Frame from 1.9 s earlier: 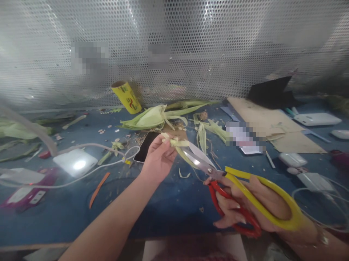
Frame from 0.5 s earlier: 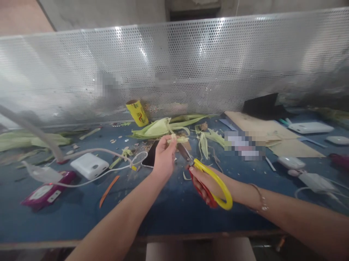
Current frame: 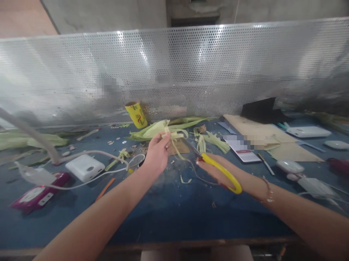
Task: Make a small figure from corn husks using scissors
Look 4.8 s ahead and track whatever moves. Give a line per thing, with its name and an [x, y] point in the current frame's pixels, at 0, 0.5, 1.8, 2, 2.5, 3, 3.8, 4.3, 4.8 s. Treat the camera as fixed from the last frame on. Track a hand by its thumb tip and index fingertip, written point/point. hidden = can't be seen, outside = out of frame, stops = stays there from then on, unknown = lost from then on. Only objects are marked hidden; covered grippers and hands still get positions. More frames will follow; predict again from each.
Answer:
scissors with red and yellow handles: [210, 163] hidden [226, 159] stops
small corn husk figure: [172, 139] [168, 150] [181, 164] [181, 164] [181, 164] [186, 173] [185, 171] [183, 166] [184, 166]
piece of thin twine: [195, 173] [200, 189] [196, 174] [196, 175] [199, 177] hidden hidden hidden hidden
left hand: [172, 135]/[168, 137] [167, 144]/[165, 145] [186, 163]/[185, 167] [187, 163]/[186, 166] [184, 158]/[184, 161] [193, 171]/[190, 177] [192, 173]/[188, 177] [189, 168]/[185, 174] [189, 168]/[186, 168]

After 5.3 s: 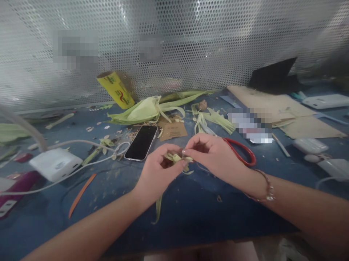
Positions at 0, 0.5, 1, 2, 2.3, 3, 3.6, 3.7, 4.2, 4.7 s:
left hand: [187, 161]/[182, 155] [186, 160]/[183, 152] [182, 162]/[184, 154] [183, 160]/[183, 163] [183, 159]/[182, 162] [182, 160]/[181, 164] [186, 162]/[185, 165] [186, 162]/[184, 165] [186, 160]/[185, 162] [185, 160]/[185, 161]
right hand: [184, 152]/[187, 154] [185, 153]/[182, 157] [185, 160]/[184, 159] [183, 154]/[185, 157] [185, 152]/[182, 156] [180, 156]/[182, 158] [183, 157]/[186, 158] [183, 157]/[186, 158] [185, 154]/[182, 155] [187, 153]/[181, 157]

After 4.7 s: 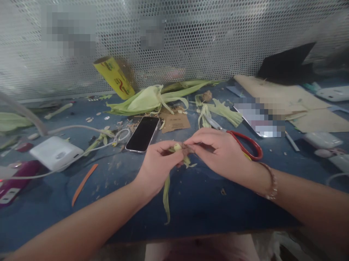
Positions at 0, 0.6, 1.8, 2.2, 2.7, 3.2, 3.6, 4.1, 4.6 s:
small corn husk figure: [179, 149] [179, 153] [177, 150] [179, 150] [177, 148] [177, 147] [175, 150] [178, 157] [177, 151]
left hand: [188, 152]/[189, 153] [185, 155]/[187, 160] [185, 151]/[187, 154] [185, 151]/[188, 156] [183, 147]/[186, 148] [181, 147]/[184, 143] [181, 149]/[186, 148] [184, 151]/[190, 153] [182, 150]/[189, 147]
right hand: [191, 145]/[184, 149] [192, 147]/[187, 152] [192, 146]/[187, 148] [195, 147]/[189, 151] [193, 144]/[188, 147] [193, 142]/[188, 142] [193, 146]/[189, 151] [193, 147]/[190, 152] [197, 147]/[196, 154]

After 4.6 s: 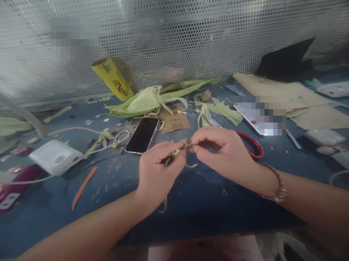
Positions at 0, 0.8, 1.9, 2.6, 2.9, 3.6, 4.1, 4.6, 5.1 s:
small corn husk figure: [177, 152] [173, 149] [177, 149] [183, 162] [180, 155] [182, 153] [182, 153] [181, 157] [184, 160]
piece of thin twine: [188, 144] [186, 143] [184, 136] [189, 154] [188, 141] [190, 142] [192, 141] [199, 154] [200, 144]
left hand: [181, 151]/[189, 148] [178, 147]/[183, 145] [179, 143]/[180, 145] [189, 158]/[189, 165] [185, 149]/[184, 154] [190, 146]/[187, 153] [188, 145]/[186, 150] [189, 148]/[187, 157] [194, 153]/[190, 160]
right hand: [196, 148]/[196, 155] [197, 148]/[196, 154] [192, 139]/[191, 143] [190, 148]/[189, 150] [193, 140]/[192, 143] [193, 137]/[193, 141] [198, 132]/[199, 135] [205, 146]/[208, 151] [202, 132]/[210, 147]

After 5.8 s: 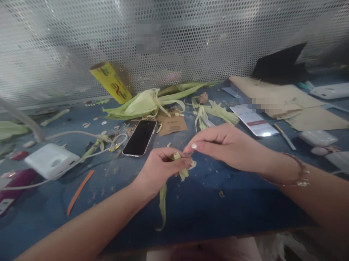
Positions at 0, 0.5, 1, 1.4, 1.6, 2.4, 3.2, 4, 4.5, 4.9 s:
small corn husk figure: [182, 163] [179, 162] [178, 159] stops
piece of thin twine: [190, 152] [189, 147] [188, 154] [184, 148] [186, 150] [183, 150] [181, 148] stops
left hand: [194, 163]/[191, 166] [188, 155]/[187, 163] [184, 149]/[183, 159] [181, 145]/[182, 155] [187, 156]/[183, 158] [182, 153]/[180, 158] [184, 156]/[185, 159] [185, 159]/[186, 163] [185, 159]/[182, 159] [187, 157]/[183, 159]
right hand: [191, 145]/[185, 156] [192, 138]/[191, 142] [189, 148]/[189, 153] [191, 148]/[189, 152] [191, 149]/[189, 153] [188, 152]/[187, 156] [183, 153]/[188, 153] [184, 151]/[186, 152] [184, 149]/[184, 151] [183, 153]/[185, 151]

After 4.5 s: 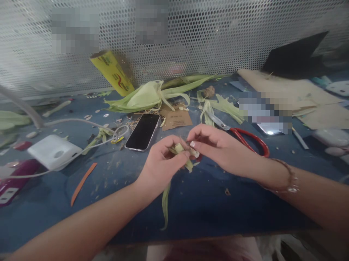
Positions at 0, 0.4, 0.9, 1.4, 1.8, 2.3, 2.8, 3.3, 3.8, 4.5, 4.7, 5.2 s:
right hand: [190, 144]/[190, 146] [189, 148]/[191, 146] [191, 149]/[192, 147] [194, 148]/[193, 152] [195, 148]/[193, 149] [196, 147]/[196, 148] [193, 149]/[193, 149] [195, 147]/[194, 153] [200, 144]/[198, 151] [197, 145]/[195, 151] [197, 144]/[193, 150] [202, 149]/[198, 159]

